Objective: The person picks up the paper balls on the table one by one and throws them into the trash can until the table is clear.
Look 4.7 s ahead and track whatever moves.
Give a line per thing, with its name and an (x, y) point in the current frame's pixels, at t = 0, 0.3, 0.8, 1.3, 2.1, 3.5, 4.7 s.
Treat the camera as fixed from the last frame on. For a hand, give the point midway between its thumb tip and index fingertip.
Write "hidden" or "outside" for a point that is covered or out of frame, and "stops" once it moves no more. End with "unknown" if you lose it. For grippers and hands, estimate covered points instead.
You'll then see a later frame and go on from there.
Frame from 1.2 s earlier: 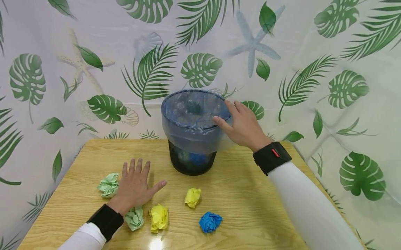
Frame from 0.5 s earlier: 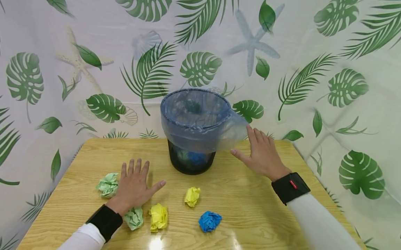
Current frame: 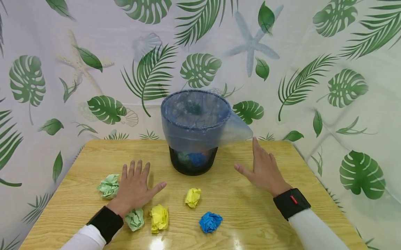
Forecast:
yellow paper ball: (159, 218) (159, 218) (159, 218) (159, 218) (165, 215) (168, 128) (190, 111)
left hand: (167, 169) (166, 170) (169, 174) (176, 196) (179, 209) (181, 128) (199, 112)
right hand: (247, 149) (247, 162) (246, 170) (245, 171) (246, 171) stops

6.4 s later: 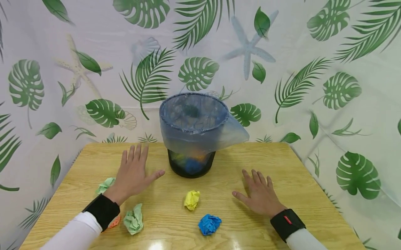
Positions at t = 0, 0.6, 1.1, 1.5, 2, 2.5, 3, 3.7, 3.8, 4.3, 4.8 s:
blue paper ball: (210, 224) (210, 224) (210, 224) (210, 224) (210, 224) (209, 225) (210, 225) (212, 206) (213, 200) (214, 164) (216, 129)
right hand: (242, 176) (241, 176) (234, 178) (222, 188) (213, 206) (212, 216) (213, 217) (217, 199) (218, 194) (220, 161) (222, 130)

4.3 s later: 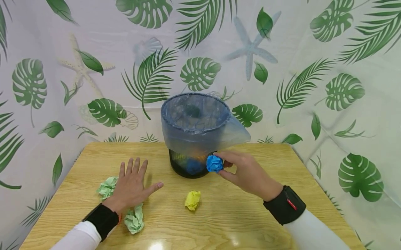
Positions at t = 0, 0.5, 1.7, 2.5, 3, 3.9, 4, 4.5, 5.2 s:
blue paper ball: (215, 164) (218, 130) hidden hidden hidden hidden hidden hidden hidden
right hand: (221, 162) (224, 130) (215, 112) (220, 129) (219, 147) (207, 174) (206, 176) (197, 187) (197, 195)

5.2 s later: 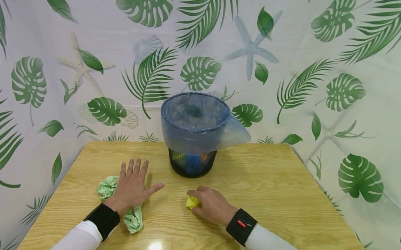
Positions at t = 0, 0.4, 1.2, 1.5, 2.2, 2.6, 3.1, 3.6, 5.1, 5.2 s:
yellow paper ball: (193, 202) (198, 191) (206, 144) (208, 121) (205, 112) hidden hidden hidden hidden hidden
right hand: (197, 195) (201, 186) (209, 143) (211, 121) (207, 110) (209, 112) (221, 121) (233, 135) (234, 169) (234, 169)

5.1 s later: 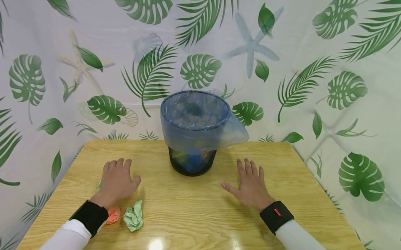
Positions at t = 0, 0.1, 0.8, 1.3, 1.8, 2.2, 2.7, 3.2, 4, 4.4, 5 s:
light green paper ball: (101, 185) hidden hidden hidden (137, 152) (148, 127) (167, 110) (184, 114) hidden hidden hidden
left hand: (147, 165) (144, 168) (135, 180) (138, 172) (151, 145) (161, 124) (179, 105) (193, 104) (180, 124) (171, 140) (165, 172)

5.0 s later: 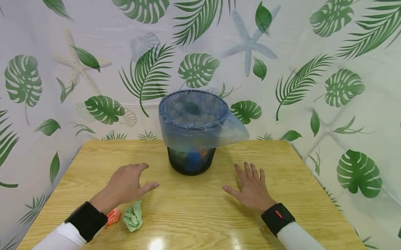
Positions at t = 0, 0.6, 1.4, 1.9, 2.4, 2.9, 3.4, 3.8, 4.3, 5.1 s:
light green paper ball: (133, 217) (133, 217) (141, 209) (146, 184) (158, 148) (173, 119) (188, 110) (186, 118) hidden hidden
left hand: (164, 171) (154, 207) (156, 209) (162, 183) (171, 149) (187, 122) (200, 113) (203, 114) (192, 116) (168, 142)

